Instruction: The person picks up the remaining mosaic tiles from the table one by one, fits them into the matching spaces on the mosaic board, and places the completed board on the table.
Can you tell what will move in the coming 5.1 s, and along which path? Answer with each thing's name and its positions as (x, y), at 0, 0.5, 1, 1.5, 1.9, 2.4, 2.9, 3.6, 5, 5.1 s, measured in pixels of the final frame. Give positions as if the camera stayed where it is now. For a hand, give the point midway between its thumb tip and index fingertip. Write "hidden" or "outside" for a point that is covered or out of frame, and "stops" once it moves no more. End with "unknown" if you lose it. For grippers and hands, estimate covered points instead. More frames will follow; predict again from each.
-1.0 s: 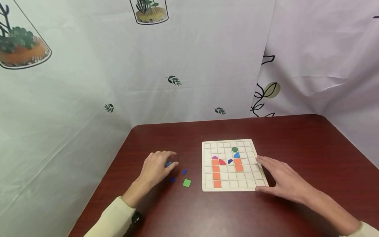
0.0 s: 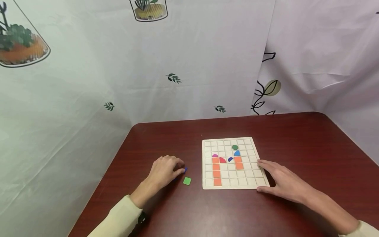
left hand: (181, 170) (181, 172) (181, 172) (181, 172) (182, 172) (183, 171) (184, 171) (184, 171) (198, 160) (200, 159)
right hand: (256, 177) (257, 177) (256, 171) (254, 162) stops

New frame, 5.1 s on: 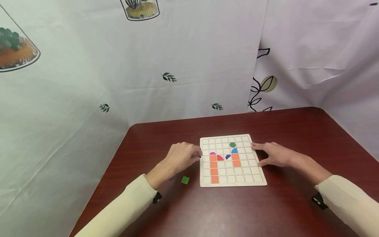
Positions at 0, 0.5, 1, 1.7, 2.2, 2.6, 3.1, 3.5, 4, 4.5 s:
left hand: (197, 158) (207, 158) (219, 161) (231, 166) (237, 168) (238, 168) (236, 168) stops

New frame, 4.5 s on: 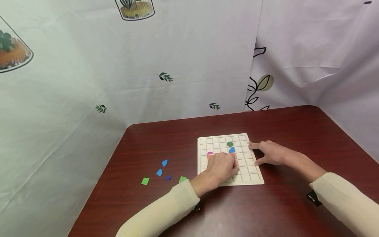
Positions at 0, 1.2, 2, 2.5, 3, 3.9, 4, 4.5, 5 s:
left hand: (233, 170) (225, 161) (199, 142) (179, 149) (167, 158) (165, 181) stops

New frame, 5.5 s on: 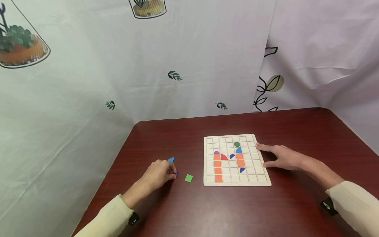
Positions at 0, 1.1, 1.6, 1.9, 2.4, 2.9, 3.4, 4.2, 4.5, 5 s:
dark blue semicircle tile: (176, 174) (177, 173) hidden hidden hidden hidden hidden (241, 166) (246, 169) (251, 172)
left hand: (172, 178) (173, 176) (177, 167) (182, 162) (194, 157) (211, 156) (225, 157) (241, 164) (246, 167) (251, 169)

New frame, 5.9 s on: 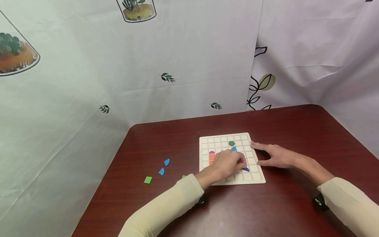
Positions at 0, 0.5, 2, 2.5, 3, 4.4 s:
left hand: (245, 167) (245, 170) (210, 144) (193, 142) (182, 147) (165, 160)

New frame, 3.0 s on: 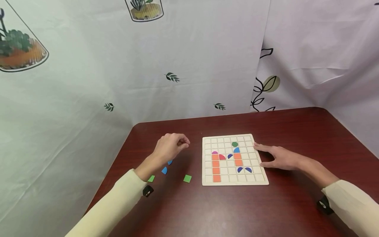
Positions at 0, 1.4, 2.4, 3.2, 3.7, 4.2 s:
left hand: (186, 146) (168, 159) stops

